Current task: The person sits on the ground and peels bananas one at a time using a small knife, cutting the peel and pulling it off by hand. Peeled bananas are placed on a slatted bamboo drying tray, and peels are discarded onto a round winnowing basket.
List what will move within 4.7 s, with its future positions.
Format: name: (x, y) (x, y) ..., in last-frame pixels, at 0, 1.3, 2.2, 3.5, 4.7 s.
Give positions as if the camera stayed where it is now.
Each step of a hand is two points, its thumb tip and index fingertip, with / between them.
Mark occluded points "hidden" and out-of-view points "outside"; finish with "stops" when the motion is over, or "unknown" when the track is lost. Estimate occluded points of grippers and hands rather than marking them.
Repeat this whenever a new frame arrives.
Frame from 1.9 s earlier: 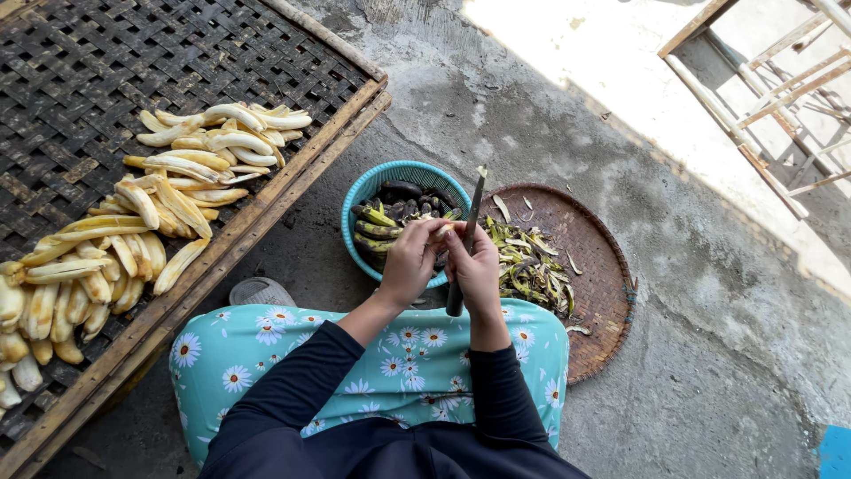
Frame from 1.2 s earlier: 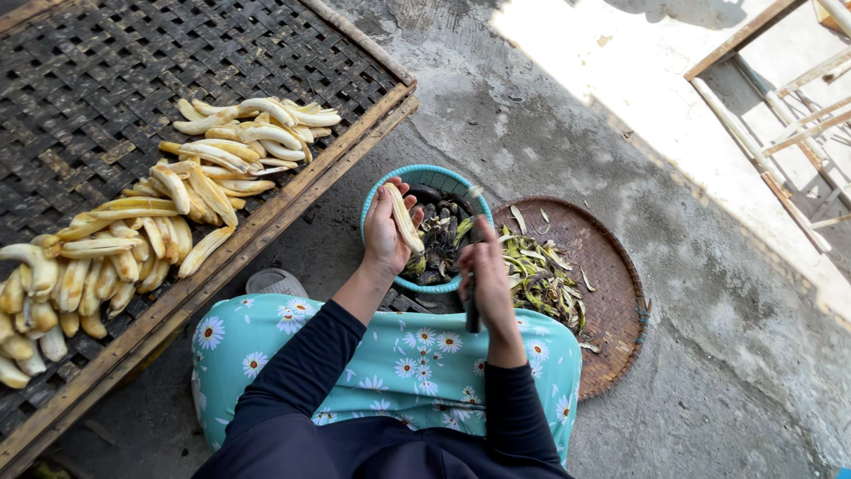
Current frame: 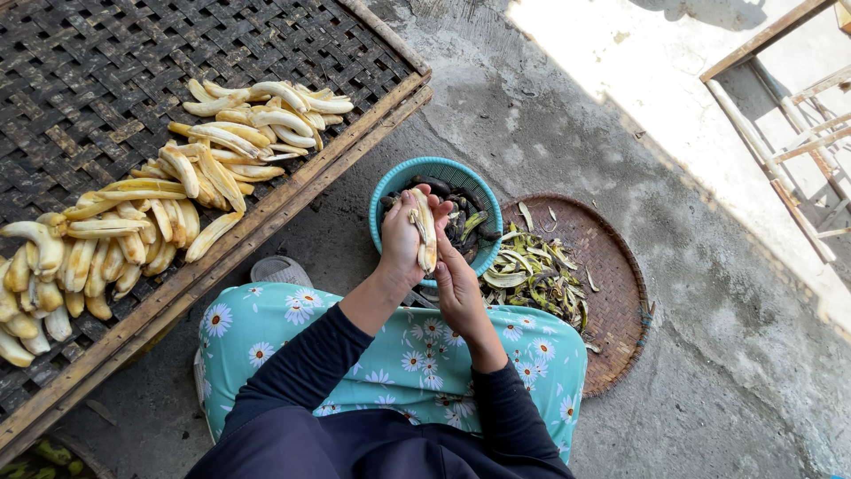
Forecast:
small knife with dark handle: (433, 246) (498, 207) (511, 277) (495, 239) (557, 253)
pale peeled banana: (424, 229) (439, 216) (292, 118) stops
small green-brown banana: hidden hidden hidden (450, 212) (470, 240)
left hand: (405, 190)/(426, 190) (437, 202)/(451, 189) (424, 245)/(423, 217) (442, 193)/(453, 202) (462, 247)/(477, 217)
right hand: (437, 262)/(437, 227) (494, 239)/(515, 204) (521, 239)/(531, 228) (496, 239)/(492, 216) (570, 242)/(570, 246)

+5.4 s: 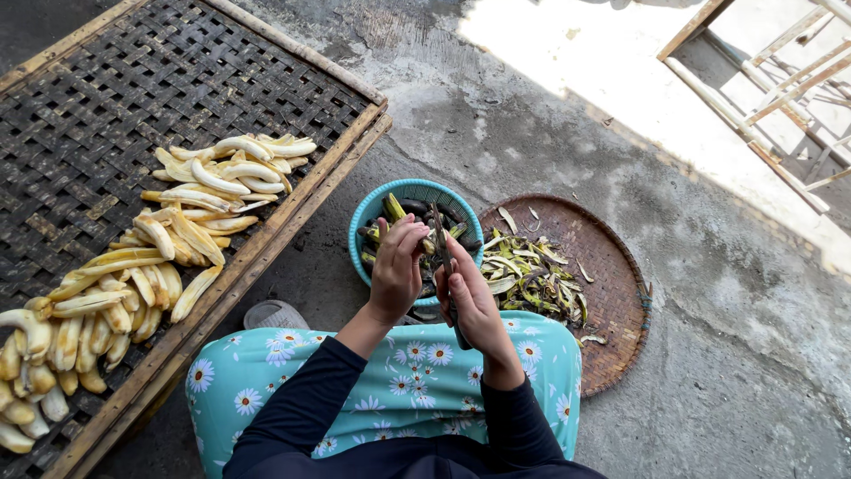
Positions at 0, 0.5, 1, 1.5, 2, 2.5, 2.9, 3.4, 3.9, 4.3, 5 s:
small knife with dark handle: (447, 273) (456, 270) (537, 253) (479, 251) (478, 253) (482, 253) (545, 251) (469, 262) (481, 240) (575, 241) (556, 243)
small green-brown banana: (404, 224) (417, 228) (422, 231) (449, 257) (454, 260) (454, 262) (396, 235) (428, 253) (441, 268) (434, 247) (385, 231)
left hand: (419, 244)/(424, 229) (423, 249)/(420, 231) (420, 234)/(420, 205) (457, 269)/(451, 244) (463, 286)/(457, 248) (453, 271)/(452, 249) (381, 224)/(385, 211) (414, 238)/(419, 221) (448, 293)/(456, 262) (447, 258)/(452, 254) (415, 239)/(408, 230)
right hand: (454, 275)/(447, 235) (470, 263)/(445, 249) (537, 244)/(554, 226) (460, 259)/(459, 251) (468, 260)/(460, 250) (469, 258)/(461, 253) (521, 252)/(536, 236) (451, 268)/(448, 269) (485, 250)/(487, 248) (562, 251)/(567, 254) (537, 246)/(544, 243)

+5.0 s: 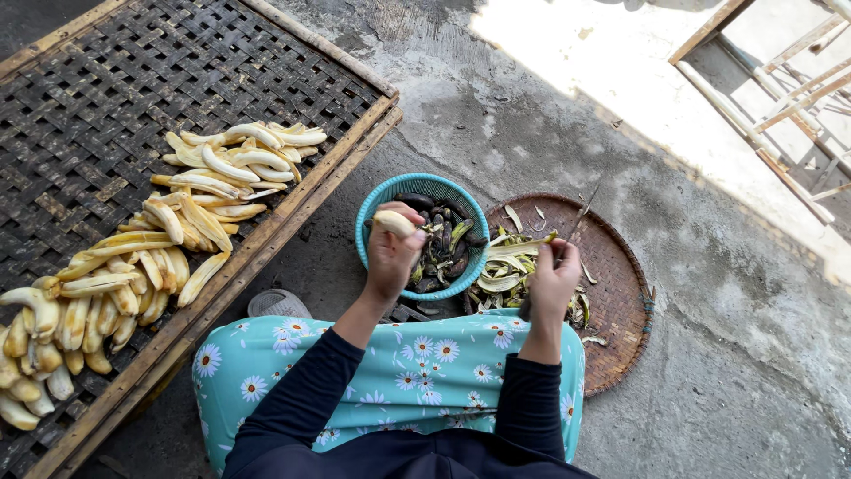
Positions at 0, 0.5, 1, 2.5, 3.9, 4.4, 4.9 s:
small knife with dark handle: (564, 242) (451, 270) (397, 272) (420, 262) (507, 232) (487, 230) (489, 244)
small green-brown banana: (395, 224) (375, 229) (377, 246) (402, 254) (264, 146) stops
small green-brown banana: hidden hidden hidden hidden (387, 253) (394, 253) (433, 213)
left hand: (424, 233)/(417, 224) (354, 194)/(368, 190) (344, 205)/(362, 197) (382, 214)/(401, 219) (380, 205)/(381, 167) (404, 246)/(403, 240) (439, 202)/(446, 204)
right hand: (544, 244)/(551, 242) (459, 257)/(461, 225) (408, 288)/(400, 253) (420, 271)/(413, 238) (501, 247)/(523, 219) (486, 248)/(497, 224) (478, 250)/(494, 215)

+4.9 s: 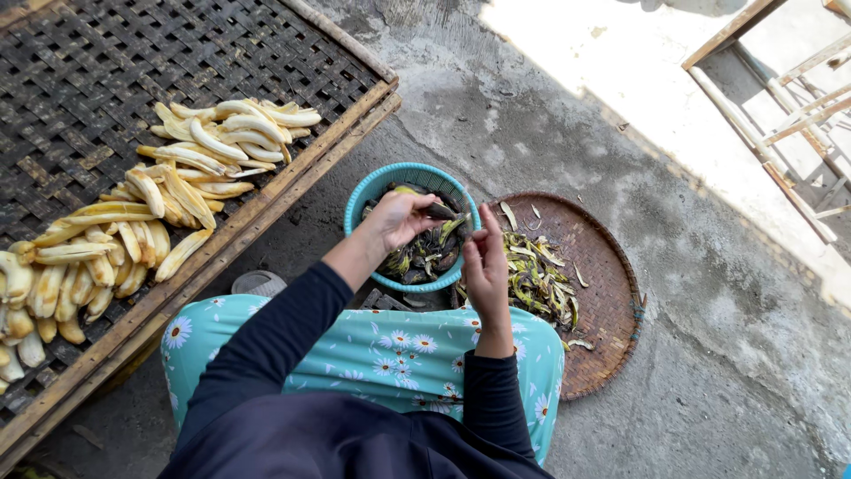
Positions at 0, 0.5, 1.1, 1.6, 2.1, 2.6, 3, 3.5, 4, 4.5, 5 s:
small knife with dark handle: (476, 239) (422, 245) (526, 260) (472, 245) (480, 244) (478, 276) (460, 244) (523, 272) (371, 262) (379, 258) (398, 255)
small green-brown banana: (423, 204) (414, 247) (448, 264) (440, 246) (421, 233) (402, 223) (421, 233) (382, 228) (363, 221) (367, 228) (377, 237)
left hand: (431, 194)/(439, 196) (412, 226)/(420, 224) (440, 284)/(461, 241) (442, 248)/(445, 230) (427, 227)/(427, 214) (397, 210)/(397, 198) (422, 227)/(429, 222) (382, 199)/(395, 188) (344, 190)/(361, 183) (350, 194)/(366, 189) (365, 202)/(384, 202)
right hand: (464, 245)/(484, 210) (425, 264)/(439, 228) (535, 239)/(532, 231) (457, 245)/(462, 235) (466, 244)/(465, 241) (459, 258)/(473, 238) (451, 247)/(451, 241) (528, 242)/(533, 229) (385, 280)/(382, 241) (389, 276)/(386, 238) (398, 267)/(395, 230)

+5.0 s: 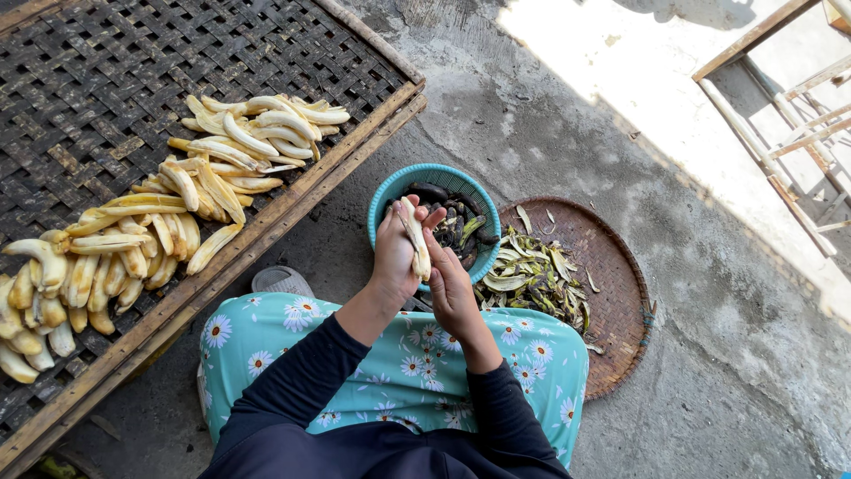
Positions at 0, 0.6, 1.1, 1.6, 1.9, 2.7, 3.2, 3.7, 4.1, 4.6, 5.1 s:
small knife with dark handle: (428, 255) (433, 227) (498, 225) (501, 227) (504, 232) (460, 246) (462, 250) (551, 255) (471, 240) (454, 233) (495, 256)
small green-brown banana: (415, 237) (428, 243) (322, 172) (260, 102) stops
small dark-skinned banana: hidden hidden hidden hidden (407, 255) (443, 250) (449, 255) (446, 243) (445, 249) stops
left hand: (396, 201)/(414, 203) (421, 208)/(444, 201) (323, 150)/(307, 166) (415, 256)/(414, 208) (415, 250)/(425, 232) (433, 228)/(447, 227) (442, 239)/(457, 238) (441, 243)/(453, 226) (443, 234)/(449, 226) (449, 242)/(448, 230) (449, 241)/(452, 231)
right hand: (428, 267)/(426, 230) (441, 253)/(450, 216) (497, 245)/(524, 213) (497, 247)/(525, 217) (500, 250)/(523, 221) (463, 267)/(478, 226) (468, 262)/(467, 248) (556, 235)/(558, 240) (466, 246)/(481, 218) (463, 252)/(478, 217) (505, 238)/(498, 225)

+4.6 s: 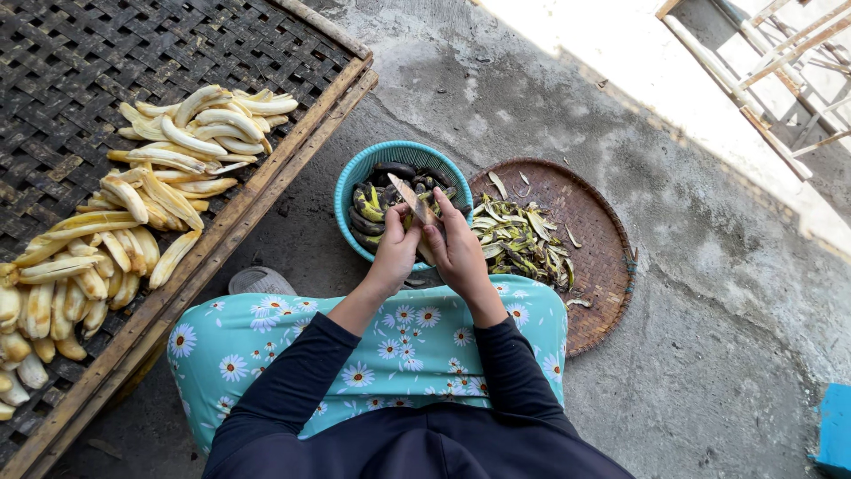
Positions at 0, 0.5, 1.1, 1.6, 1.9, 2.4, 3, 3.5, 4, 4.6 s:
small knife with dark handle: (418, 209) (466, 226) (449, 216) (453, 218) (492, 223) (428, 218) (545, 232) (389, 247) (372, 248) (384, 241)
small dark-skinned banana: (418, 234) (420, 229) (420, 236) (418, 238) (363, 209) (395, 213) (424, 248) (356, 212) (359, 224) (373, 226)
left hand: (417, 219)/(416, 207) (417, 218)/(420, 207) (424, 225)/(422, 215) (421, 219)/(423, 218) (337, 190)/(352, 191) (389, 201)/(385, 190) (437, 240)/(442, 212) (329, 181)/(346, 177) (320, 188)/(335, 185) (337, 192)/(358, 195)
right hand: (429, 227)/(439, 189) (473, 207)/(465, 195) (431, 222)/(436, 213) (436, 223)/(435, 219) (479, 209)/(479, 208) (418, 235)/(421, 221) (558, 199)/(564, 196) (399, 263)/(392, 225) (388, 270)/(378, 235) (392, 261)/(383, 225)

